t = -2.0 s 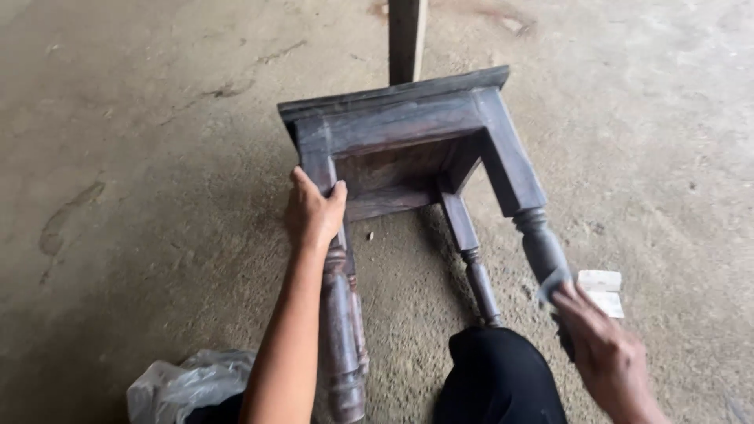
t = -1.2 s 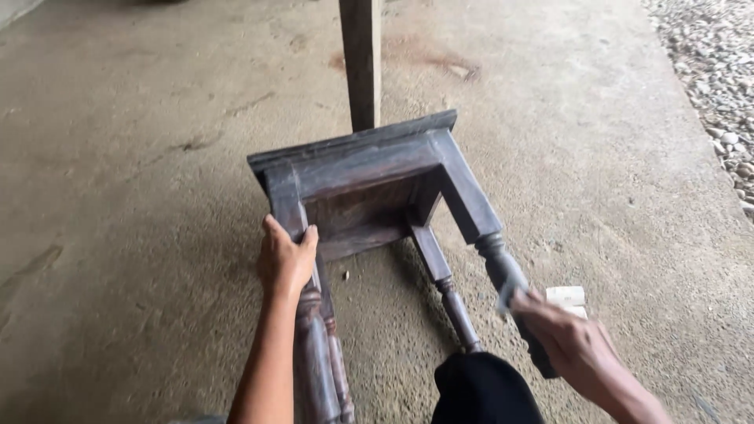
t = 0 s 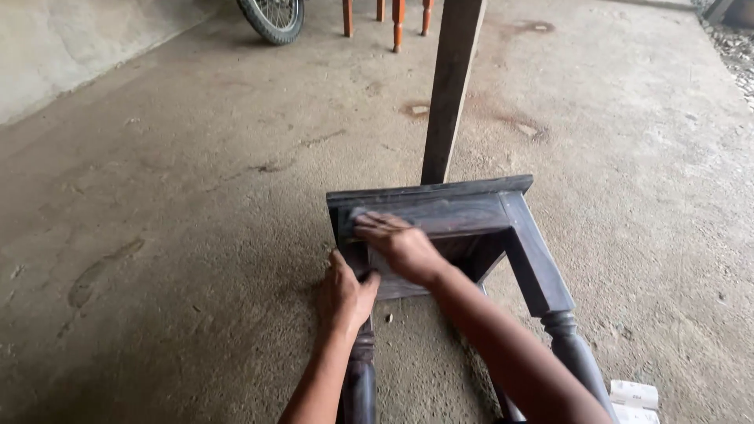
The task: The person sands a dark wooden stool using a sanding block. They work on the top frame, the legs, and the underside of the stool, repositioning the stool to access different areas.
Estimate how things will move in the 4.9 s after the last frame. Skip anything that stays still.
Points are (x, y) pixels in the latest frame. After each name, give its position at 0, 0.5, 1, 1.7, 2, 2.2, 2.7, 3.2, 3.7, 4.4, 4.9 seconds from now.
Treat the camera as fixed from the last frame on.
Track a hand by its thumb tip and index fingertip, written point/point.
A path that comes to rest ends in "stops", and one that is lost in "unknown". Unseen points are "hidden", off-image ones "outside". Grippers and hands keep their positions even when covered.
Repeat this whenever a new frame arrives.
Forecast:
dark wooden stool: (438, 241) (409, 244) (395, 213) (423, 174) (407, 180) (408, 189) (415, 206) (420, 216) (412, 214) (402, 212) (404, 212)
gray and yellow sanding block: (358, 220) (483, 245) (429, 218) (465, 199) (464, 175) (465, 166) (461, 182) (480, 163) (442, 164) (450, 208) (454, 209)
left hand: (376, 271)/(335, 252) (341, 254)/(314, 251) (350, 176)/(327, 149) (422, 151)/(412, 148) (407, 158)/(400, 155) (406, 167)/(398, 165) (424, 185)/(415, 187) (411, 183)/(408, 194) (409, 184)/(408, 196) (409, 178)/(400, 191) (409, 177)/(398, 191)
right hand: (383, 242)/(366, 224) (490, 245)/(485, 243) (451, 209)/(454, 205) (460, 210)/(470, 196) (462, 188)/(473, 169) (463, 190)/(470, 170) (456, 194)/(466, 177) (469, 168)/(488, 164) (443, 167)/(463, 163) (433, 204)/(447, 212) (430, 207)/(447, 210)

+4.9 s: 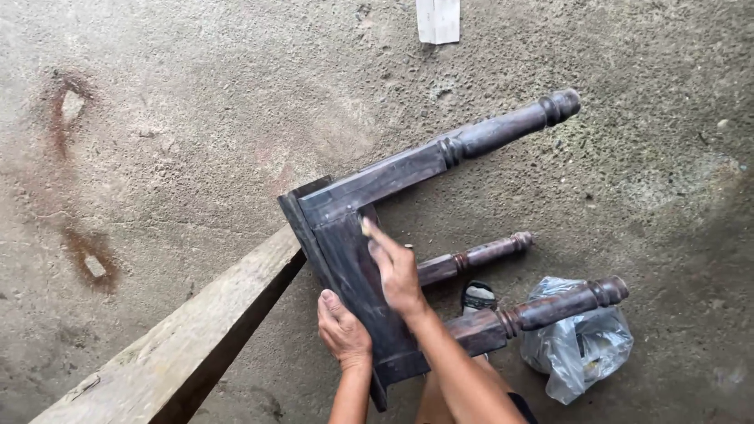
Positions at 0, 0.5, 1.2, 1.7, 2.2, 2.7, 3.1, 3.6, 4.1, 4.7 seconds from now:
dark wooden stool: (375, 283) (372, 273) (366, 265) (365, 259) (367, 262) (366, 260) (369, 259) (375, 257) (362, 272) (377, 267)
gray and yellow sanding block: (368, 223) (381, 278) (407, 314) (409, 308) (428, 330) (437, 287) (467, 297) (444, 312) (354, 214) (403, 245)
left hand: (328, 293)/(336, 296) (332, 293)/(333, 291) (323, 277)/(330, 279) (322, 277)/(329, 278) (323, 279)/(329, 280) (324, 279)/(330, 279) (325, 279)/(329, 278) (330, 278)/(335, 279) (332, 284)/(338, 286) (340, 283)/(344, 284)
right hand: (377, 256)/(371, 231) (382, 276)/(380, 252) (425, 321)/(421, 302) (413, 317)/(411, 309) (439, 324)/(432, 311) (436, 312)/(427, 299) (479, 315)/(457, 306) (456, 322)/(436, 314) (366, 241)/(365, 219) (404, 242)/(399, 234)

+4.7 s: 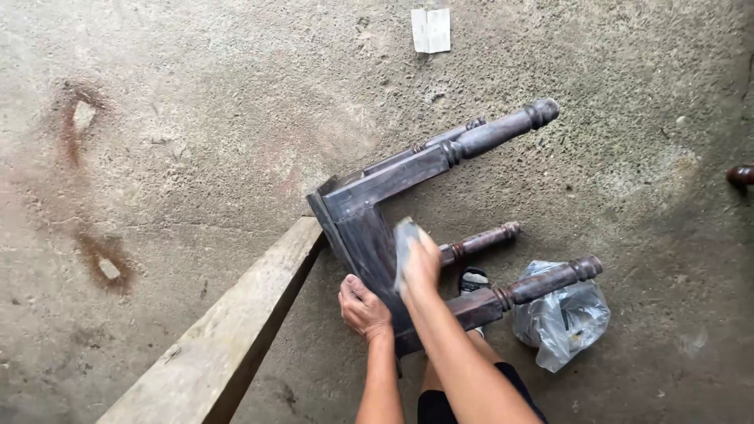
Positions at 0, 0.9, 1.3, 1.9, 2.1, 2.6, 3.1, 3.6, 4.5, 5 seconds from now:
gray and yellow sanding block: (405, 239) (382, 209) (374, 205) (456, 140) (396, 171) (456, 136) (487, 129) (526, 107) (539, 119) (569, 131)
left hand: (350, 275)/(351, 276) (353, 277)/(351, 276) (354, 279)/(351, 280) (351, 276)/(350, 280) (350, 277)/(348, 280) (343, 280)/(339, 283) (343, 279)/(339, 283) (342, 281)/(339, 285) (333, 287)/(328, 294) (339, 282)/(334, 289)
right hand: (407, 236)/(402, 229) (383, 200)/(377, 207) (370, 209)/(367, 217) (456, 158)/(442, 137) (428, 183)/(407, 162) (473, 148)/(460, 136) (502, 133)/(489, 122) (531, 129)/(517, 116) (542, 124)/(535, 106) (564, 149)/(562, 124)

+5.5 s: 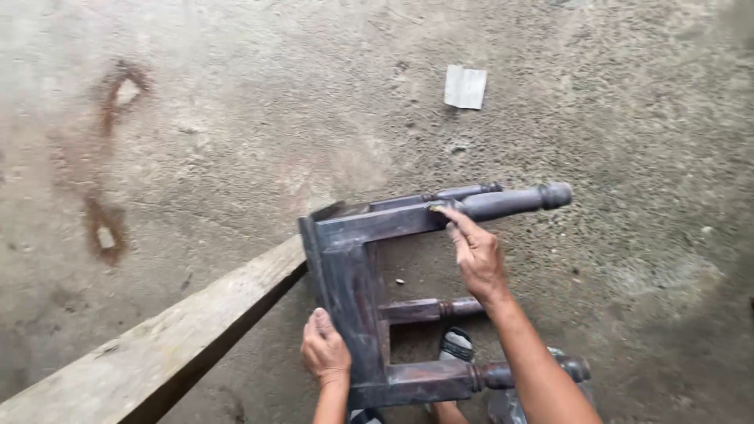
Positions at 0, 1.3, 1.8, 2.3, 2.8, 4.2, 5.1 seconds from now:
dark wooden stool: (371, 304) (381, 314) (358, 286) (373, 271) (368, 278) (376, 269) (371, 280)
gray and yellow sanding block: (441, 210) (325, 230) (366, 381) (476, 383) (539, 371) (582, 383) (466, 306)
left hand: (320, 310)/(319, 311) (325, 315)/(336, 302) (321, 291)/(302, 271) (336, 271)/(318, 251) (335, 279)/(309, 254) (331, 270)/(307, 248) (337, 284)/(326, 269)
right hand: (458, 222)/(449, 204) (331, 258)/(312, 245) (388, 390)/(380, 374) (502, 397)/(478, 381) (532, 374)/(519, 362) (583, 386)/(595, 371) (451, 309)/(452, 313)

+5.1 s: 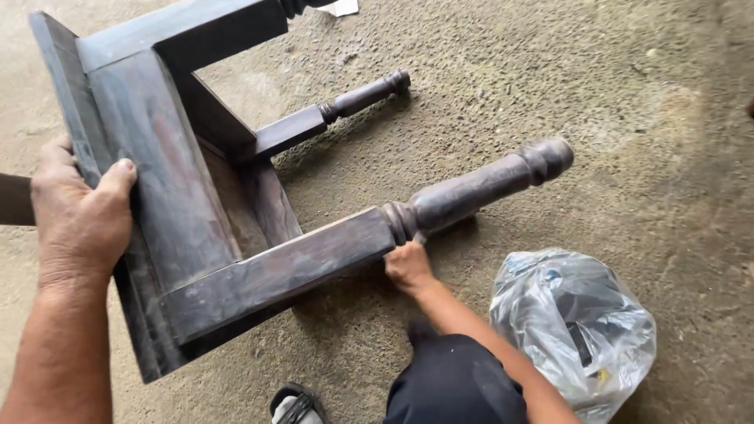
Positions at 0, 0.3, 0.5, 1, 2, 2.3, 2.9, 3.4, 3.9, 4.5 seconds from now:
dark wooden stool: (203, 165) (195, 170) (196, 175) (191, 176) (199, 179) (203, 173) (199, 180) (200, 179) (202, 178) (209, 185)
left hand: (124, 165)/(95, 145) (121, 169)/(92, 147) (122, 173)/(94, 150) (117, 172)/(95, 152) (124, 175)/(99, 147) (128, 174)/(98, 149) (120, 183)/(86, 154) stops
right hand: (401, 250)/(405, 256) (423, 228)/(421, 214) (388, 256)/(387, 247) (374, 254)/(372, 237) (376, 262)/(379, 263) (397, 269)/(396, 268) (388, 255)/(384, 246) (415, 263)/(412, 261) (419, 252)/(415, 234) (445, 224)/(444, 203)

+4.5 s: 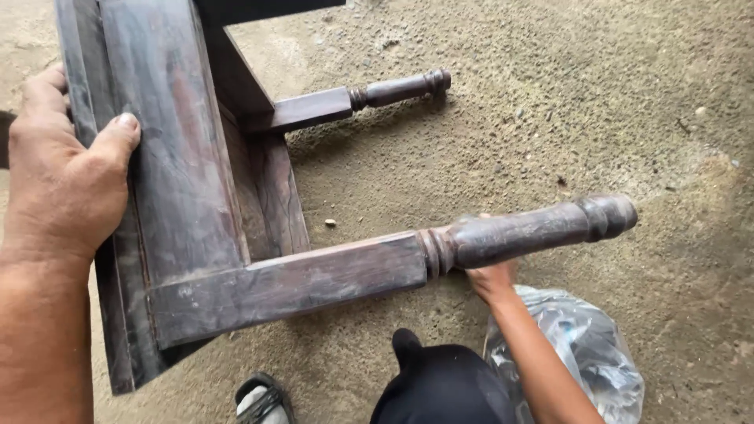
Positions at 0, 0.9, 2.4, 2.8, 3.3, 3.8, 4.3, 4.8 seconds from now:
dark wooden stool: (222, 141) (211, 132) (213, 132) (206, 124) (211, 142) (219, 107) (226, 123) (210, 117)
gray and yellow sanding block: hidden (466, 214) (487, 217) (474, 207) hidden hidden hidden (470, 243)
left hand: (123, 119)/(86, 76) (126, 115)/(88, 66) (126, 109)/(113, 77) (118, 120)/(109, 121) (117, 118)/(103, 109) (315, 293)/(283, 181) (338, 296)/(331, 202) (344, 300)/(336, 206)
right hand: (462, 238)/(467, 215) (455, 229)/(458, 214) (474, 238)/(473, 219) (462, 225)/(468, 204) (482, 251)/(494, 232) (480, 255)/(478, 241) (460, 243)/(459, 232) (474, 254)/(469, 236)

